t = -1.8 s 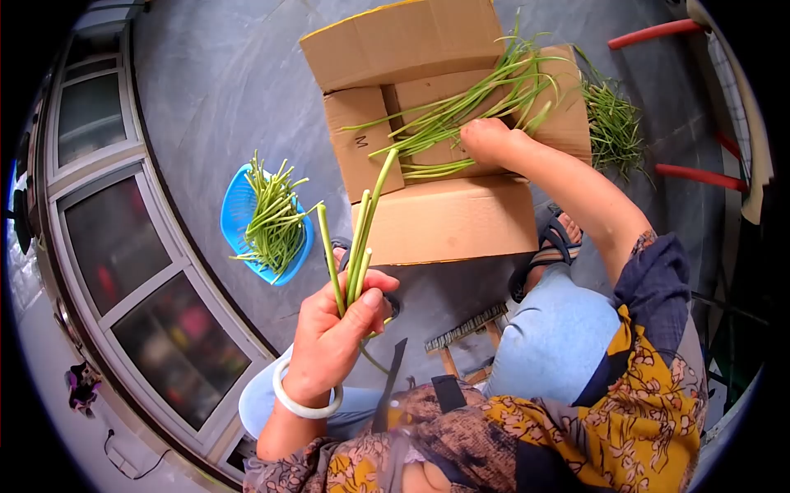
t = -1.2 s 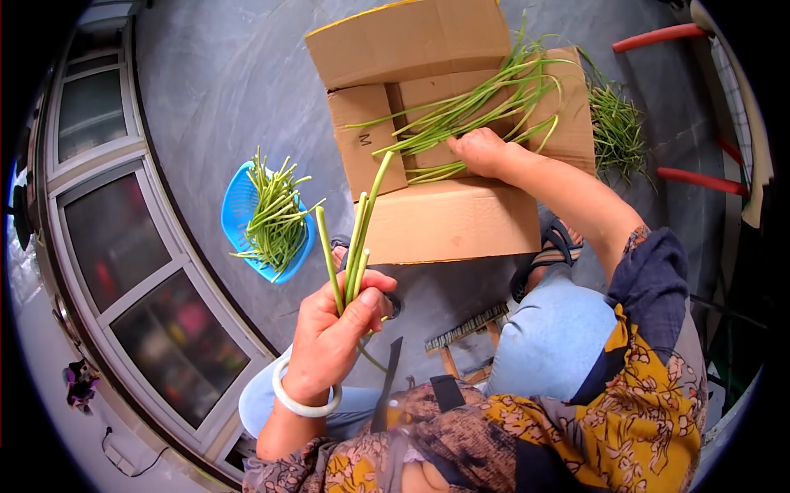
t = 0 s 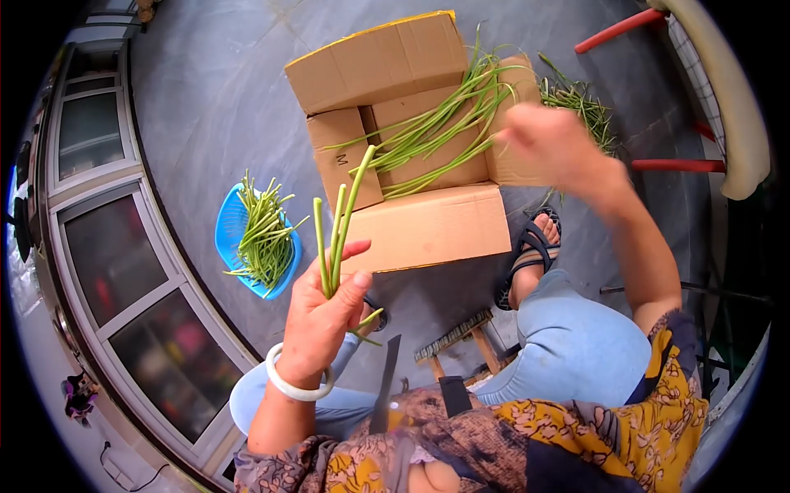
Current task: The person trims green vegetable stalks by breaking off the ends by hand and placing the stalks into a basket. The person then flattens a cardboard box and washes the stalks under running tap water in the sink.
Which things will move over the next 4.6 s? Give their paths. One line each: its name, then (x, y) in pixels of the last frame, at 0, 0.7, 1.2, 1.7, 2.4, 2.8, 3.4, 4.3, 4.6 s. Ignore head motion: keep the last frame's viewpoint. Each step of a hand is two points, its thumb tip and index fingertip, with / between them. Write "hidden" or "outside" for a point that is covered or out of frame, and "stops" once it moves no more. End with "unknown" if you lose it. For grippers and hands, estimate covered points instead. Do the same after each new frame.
bunch of green stalks: (333, 250) (302, 248) (399, 251) (404, 264) (391, 247) (376, 239) (387, 243) (377, 243) (416, 255)
pair of green stalks: (444, 169) (436, 207) (439, 250) (455, 270) (461, 242) (444, 234) (445, 232) (437, 236) (452, 260)
left hand: (365, 269)/(369, 244) (326, 259)/(348, 251) (413, 271)/(422, 273) (414, 282)/(421, 294) (398, 273)/(406, 285) (387, 261)/(394, 274) (395, 268)/(401, 282) (395, 260)/(408, 282) (425, 279)/(434, 291)
right hand: (511, 136)/(513, 129) (490, 193)/(490, 189) (470, 248)/(474, 242) (479, 249)/(471, 244) (483, 180)/(481, 189) (517, 218)/(511, 221) (515, 153)/(517, 159) (480, 226)/(474, 232) (463, 221)/(461, 214)

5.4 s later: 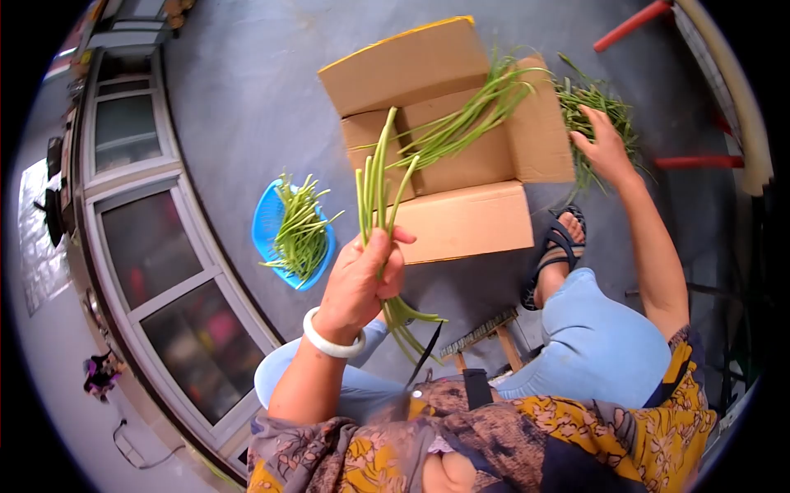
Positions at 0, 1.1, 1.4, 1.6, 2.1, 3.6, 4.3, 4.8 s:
bunch of green stalks: (377, 210) (296, 214) hidden hidden hidden hidden hidden hidden
bunch of green stalks: hidden hidden (447, 136) (455, 137) (465, 155) (478, 259) (473, 248) (469, 257)
left hand: (376, 224)/(407, 239) (288, 227)/(282, 215) (298, 238)/(274, 201) (294, 236)/(273, 196) (311, 189)/(313, 148) (471, 268)/(478, 270) (465, 250)/(465, 254) (466, 252)/(472, 258)
right hand: (578, 129)/(583, 106) (579, 103)/(580, 104) (501, 110)/(503, 107) (492, 130)/(490, 127) (515, 146)/(519, 142) (485, 218)/(493, 213) (495, 231)/(494, 224) (488, 247)/(492, 241)

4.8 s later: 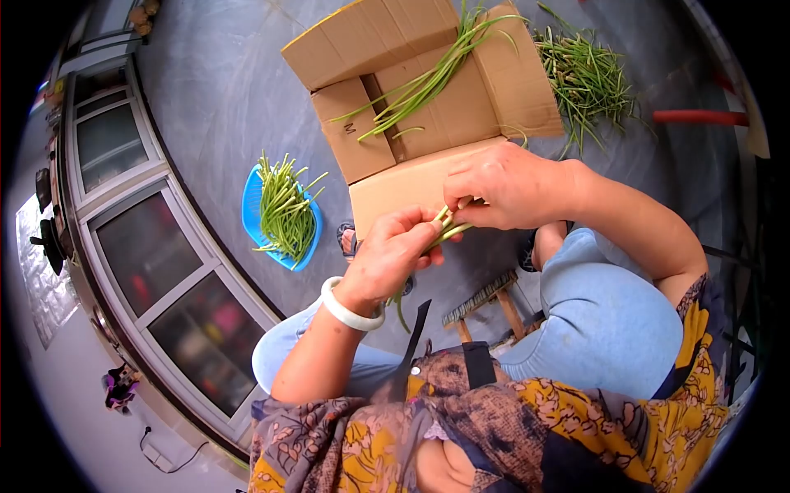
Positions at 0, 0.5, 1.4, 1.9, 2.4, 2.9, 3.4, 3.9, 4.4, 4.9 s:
bunch of green stalks: (444, 228) (443, 210) (438, 213) (441, 208) (423, 200) (434, 204) (414, 204) (342, 218) (301, 228) (310, 217)
left hand: (440, 223)/(448, 229) (440, 217)/(440, 226) (441, 214)/(440, 214) (445, 209)/(444, 207) (429, 199)/(428, 196) (441, 207)/(443, 203) (414, 207)/(426, 200) (353, 223)/(363, 209) (309, 232)/(326, 228) (316, 220)/(335, 216)
right hand: (465, 216)/(470, 208) (475, 188)/(485, 181) (470, 207)/(475, 203) (465, 166)/(473, 163) (482, 200)/(485, 200) (468, 183)/(472, 180) (538, 76)/(537, 66) (514, 57)/(510, 41) (451, 44)/(451, 36) (460, 67)/(452, 65)

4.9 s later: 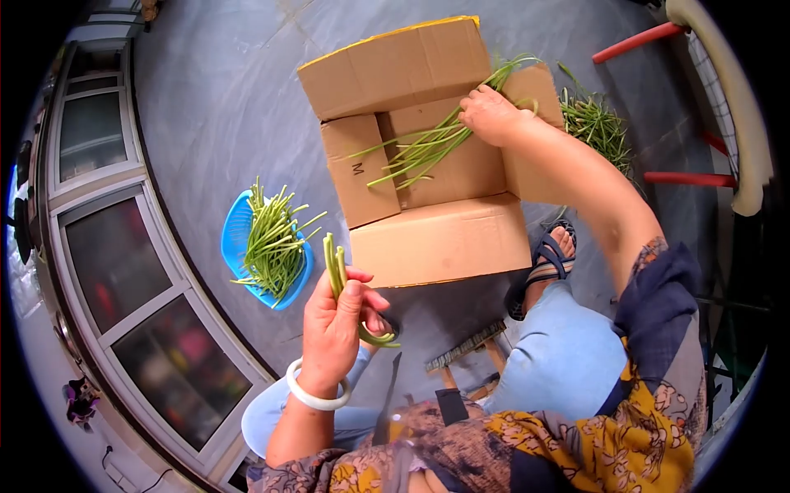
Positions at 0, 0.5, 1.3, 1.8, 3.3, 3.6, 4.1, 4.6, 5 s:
bunch of green stalks: (337, 274) (375, 268) (433, 278) (448, 283) (426, 265) (412, 261) (362, 265) (330, 277) (319, 275)
pair of green stalks: (434, 158) (446, 252) (477, 266) (483, 272) (449, 257) (437, 246) (385, 243) (346, 255) hidden
single green stalk: hidden hidden hidden hidden hidden hidden (462, 157) (432, 159) (421, 191)
left hand: (352, 280)/(369, 276) (406, 278)/(398, 249) (453, 290)/(455, 297) (465, 299)/(465, 308) (447, 274)/(451, 279) (436, 264)/(441, 268) (387, 260)/(398, 255) (362, 275)/(369, 269) (350, 275)/(356, 272)
right hand: (481, 123)/(473, 119) (492, 239)/(497, 235) (513, 243)/(503, 245) (497, 186)/(498, 190) (473, 259)/(480, 256) (505, 201)/(509, 198) (580, 123)/(577, 100) (460, 163)/(446, 153) (428, 174)/(430, 170)

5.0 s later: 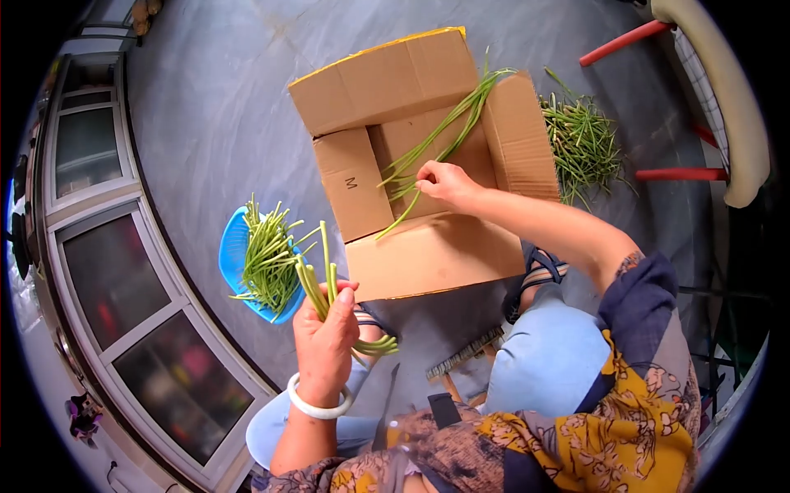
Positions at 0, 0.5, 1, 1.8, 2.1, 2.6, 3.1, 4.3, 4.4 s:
bunch of green stalks: (316, 291) (341, 267) (361, 264) (388, 274) (393, 277) (391, 271) (403, 275) (395, 279) (397, 279)
single green stalk: (413, 203) (411, 276) (389, 240) (418, 249) (425, 253) (429, 252) (431, 261) (436, 259) (437, 260)
left hand: (346, 290)/(353, 287) (364, 267)/(373, 264) (391, 264)/(399, 260) (409, 283)/(410, 279) (411, 286)/(412, 282) (413, 280)/(414, 278) (428, 286)/(431, 286) (417, 286)/(413, 280) (417, 287)/(414, 282)
right hand: (420, 186)/(422, 182) (424, 312)/(419, 302) (444, 287)/(435, 279) (453, 225)/(449, 227) (461, 238)/(461, 241) (464, 234)/(464, 242) (459, 245)/(455, 250) (469, 237)/(466, 245) (467, 239)/(465, 247)

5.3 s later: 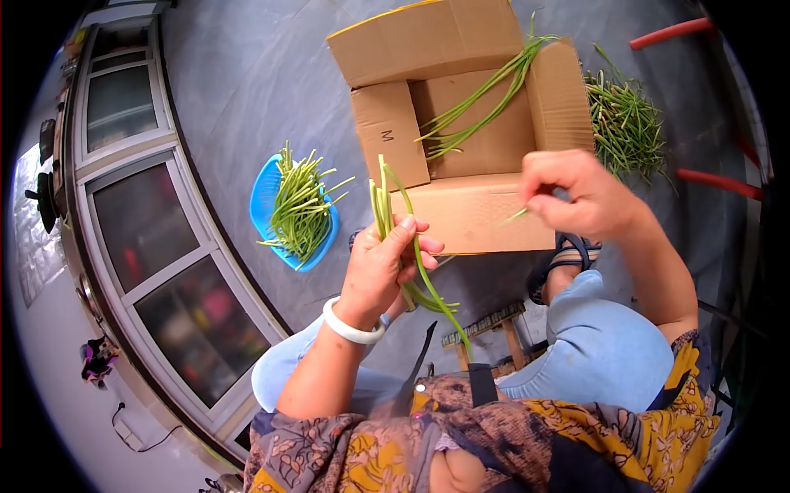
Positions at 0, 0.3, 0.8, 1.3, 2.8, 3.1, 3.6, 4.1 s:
bunch of green stalks: (384, 219) (367, 214) (361, 216) (369, 221) (445, 227) (451, 230) (450, 228) (434, 219)
single green stalk: (420, 265) (406, 270) (381, 213) hidden hidden hidden hidden hidden
few long green stalks: hidden hidden (485, 118) (473, 128) (498, 226) (487, 238) (486, 236) (489, 224)
left hand: (406, 219)/(419, 225) (390, 213)/(406, 219) (386, 214)/(402, 216) (398, 228)/(408, 227) (463, 235)/(465, 251) (471, 240)/(474, 252) (469, 238)/(472, 252) (456, 230)/(459, 246)
right hand: (536, 195)/(532, 196) (634, 116)/(630, 123) (625, 92)/(631, 87) (512, 113)/(509, 108) (530, 204)/(521, 204) (521, 212)/(515, 212) (515, 204)/(519, 205) (536, 184)/(528, 177)

